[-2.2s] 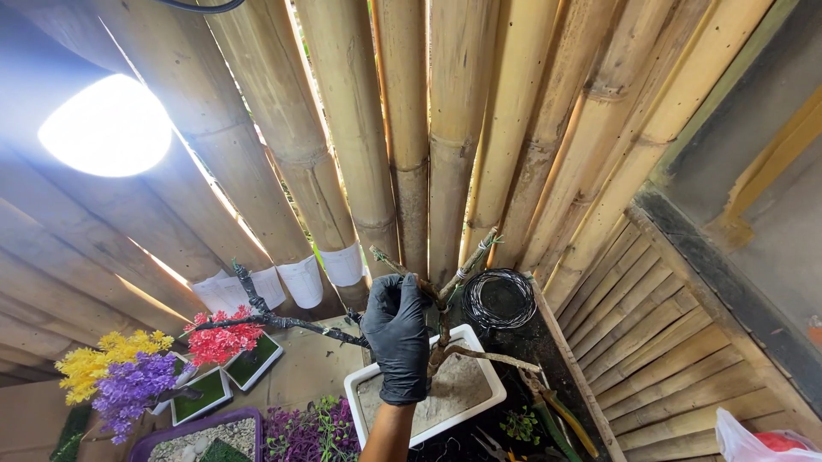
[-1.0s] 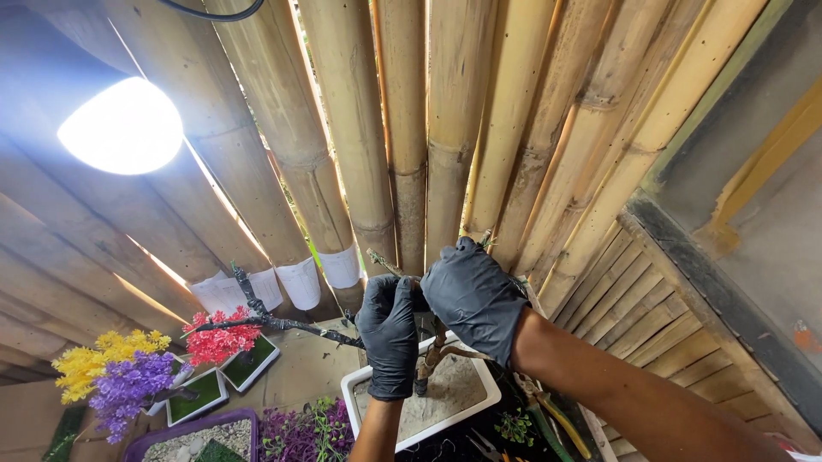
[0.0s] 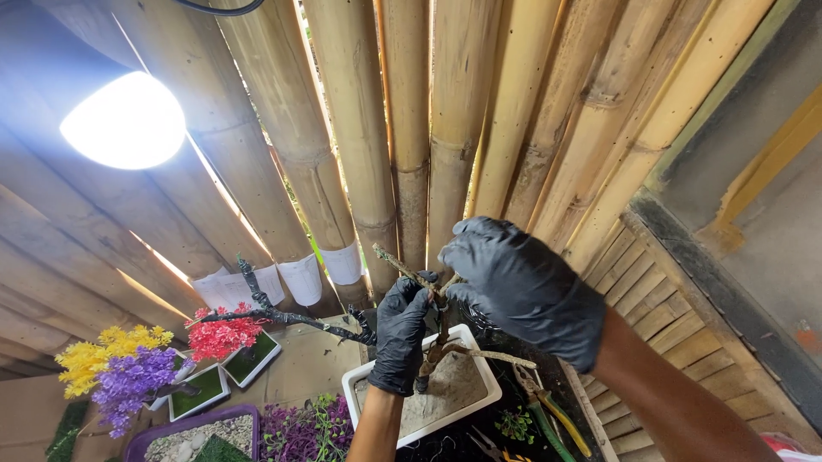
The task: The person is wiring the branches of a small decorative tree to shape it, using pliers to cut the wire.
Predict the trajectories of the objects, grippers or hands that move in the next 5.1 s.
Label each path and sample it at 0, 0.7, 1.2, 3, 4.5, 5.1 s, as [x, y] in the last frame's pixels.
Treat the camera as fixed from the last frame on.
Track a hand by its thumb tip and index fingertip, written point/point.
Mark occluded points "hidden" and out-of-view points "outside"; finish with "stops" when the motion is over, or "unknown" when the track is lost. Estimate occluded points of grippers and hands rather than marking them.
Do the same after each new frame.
green and yellow handled pliers: [542, 404] [542, 404] [542, 404] [544, 404] outside outside
short piece of silver wire: hidden hidden hidden [486, 434] [465, 426] [461, 419]
left hand: [438, 283]/[431, 279] [434, 286]/[439, 278] [434, 286]/[437, 273] [478, 441]/[480, 440] [456, 428]/[459, 436] [449, 429]/[450, 437]
right hand: [447, 295]/[458, 270] [468, 457]/[466, 456] outside [542, 429]/[550, 414] outside outside

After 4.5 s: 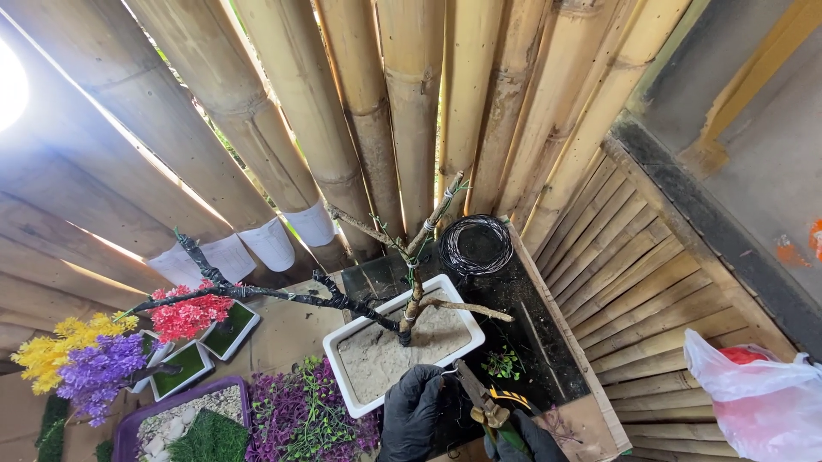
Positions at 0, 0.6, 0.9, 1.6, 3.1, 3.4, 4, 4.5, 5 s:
green and yellow handled pliers: [492, 415] [489, 407] [484, 410] [480, 411] hidden [464, 399] [469, 400] [494, 402] [553, 344]
short piece of silver wire: [448, 373] [444, 367] [438, 371] hidden [423, 353] [422, 353] [429, 358] [429, 368] [407, 363]
left hand: [440, 377]/[443, 384] [432, 378]/[435, 385] [436, 380]/[439, 377] [435, 380]/[434, 374] [412, 354]/[415, 349] [414, 355]/[414, 353] [424, 368]/[421, 357] [423, 376]/[421, 365] [393, 362]/[403, 358]
right hand: [518, 410]/[505, 399] [522, 411]/[506, 410] [508, 409]/[508, 435] [503, 407]/[502, 437] unknown

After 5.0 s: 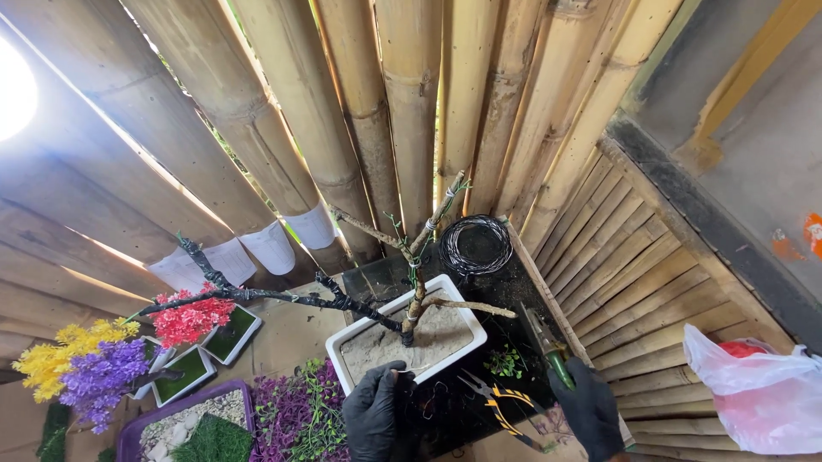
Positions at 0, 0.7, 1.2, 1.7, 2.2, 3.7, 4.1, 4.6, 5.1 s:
green and yellow handled pliers: [551, 349] [536, 342] [521, 347] stops
short piece of silver wire: [407, 371] [412, 324] [418, 262] [487, 171] [380, 250] hidden hidden hidden hidden
left hand: [393, 370]/[403, 366] [397, 323]/[411, 317] [404, 260]/[410, 250] [383, 255]/[383, 246] [384, 246]/[394, 253] [407, 245]/[401, 241] [407, 245]/[399, 241] [407, 248]/[393, 240] [392, 239]/[389, 245]
right hand: [551, 372]/[560, 378] [533, 376]/[522, 380] [434, 280]/[423, 262] [507, 185]/[495, 180] [391, 246]/[386, 234] [383, 249]/[389, 249] [373, 223]/[378, 226] [392, 233]/[402, 237] [390, 248]/[406, 238]

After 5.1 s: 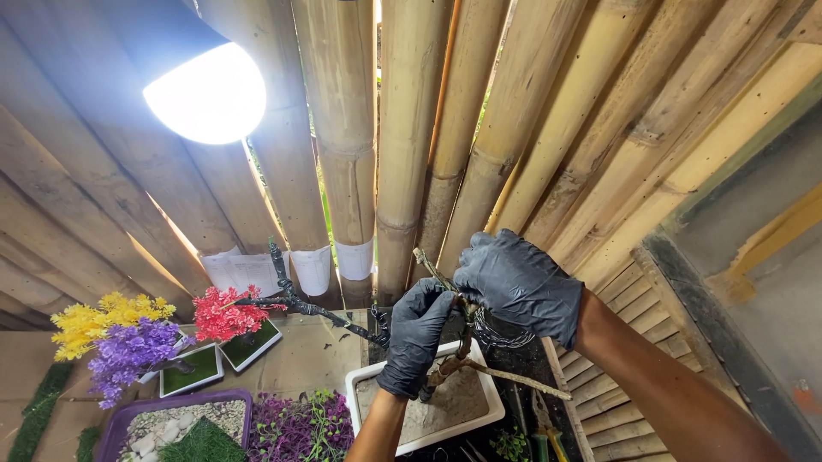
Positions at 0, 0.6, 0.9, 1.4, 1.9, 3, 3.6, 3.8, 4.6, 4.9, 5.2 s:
left hand: [457, 292]/[453, 296] [447, 288]/[442, 296] [447, 285]/[441, 295] [450, 279]/[442, 274] [435, 277]/[424, 276] [425, 273]/[425, 270] [429, 262]/[427, 270] [437, 272]/[430, 274] [447, 311]/[450, 297] [446, 304]/[452, 305] [449, 301]/[449, 305]

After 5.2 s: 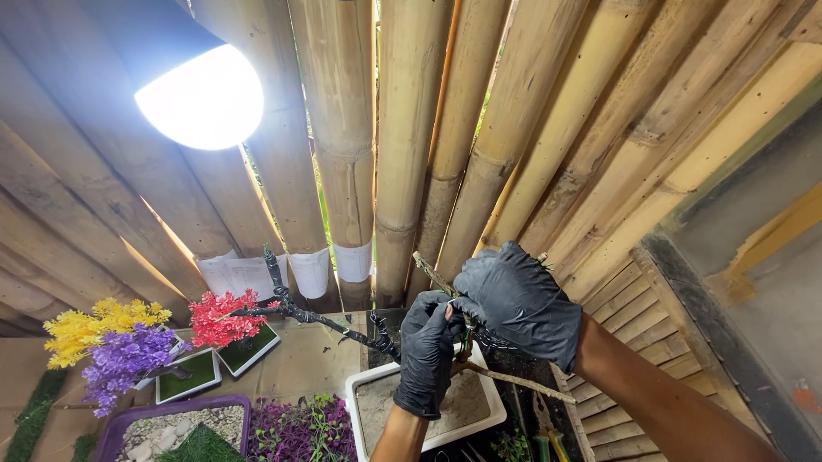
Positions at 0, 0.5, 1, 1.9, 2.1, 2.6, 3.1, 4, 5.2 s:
left hand: [450, 302]/[449, 307] [449, 300]/[446, 303] [451, 302]/[442, 291] [458, 299]/[463, 282] [456, 296]/[463, 272] [456, 295]/[460, 265] [460, 301]/[469, 273] [454, 295]/[464, 274] [454, 307]/[457, 293]
right hand: [447, 302]/[472, 305] [448, 303]/[473, 298] [466, 292]/[472, 285] [466, 297]/[470, 268] [460, 290]/[467, 279] [460, 295]/[452, 277] [453, 290]/[474, 280] [436, 288]/[443, 293] [440, 304]/[452, 303]

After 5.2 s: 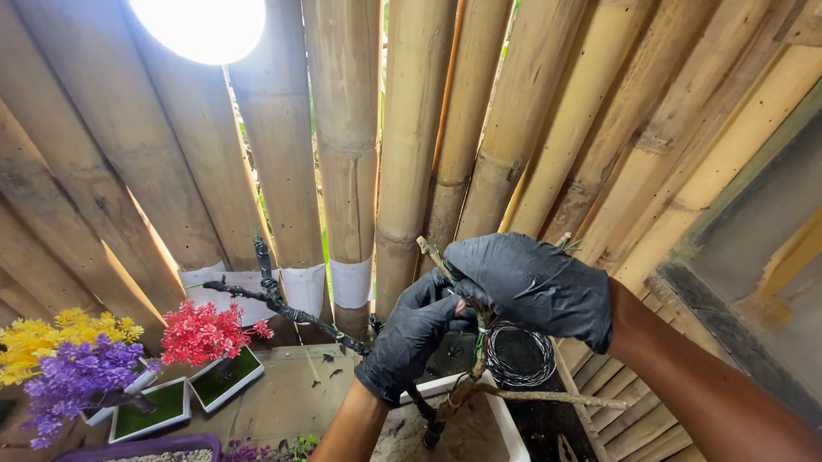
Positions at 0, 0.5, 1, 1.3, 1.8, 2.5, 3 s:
left hand: [468, 300]/[471, 285] [468, 302]/[466, 283] [467, 306]/[467, 291] [467, 304]/[465, 294] [462, 309]/[464, 305] [462, 314]/[456, 306] [469, 333]/[462, 324]
right hand: [452, 291]/[466, 291] [450, 290]/[457, 278] [448, 301]/[455, 287] [462, 305]/[486, 290] [468, 307]/[478, 298] [456, 300]/[465, 298] [457, 312]/[471, 314]

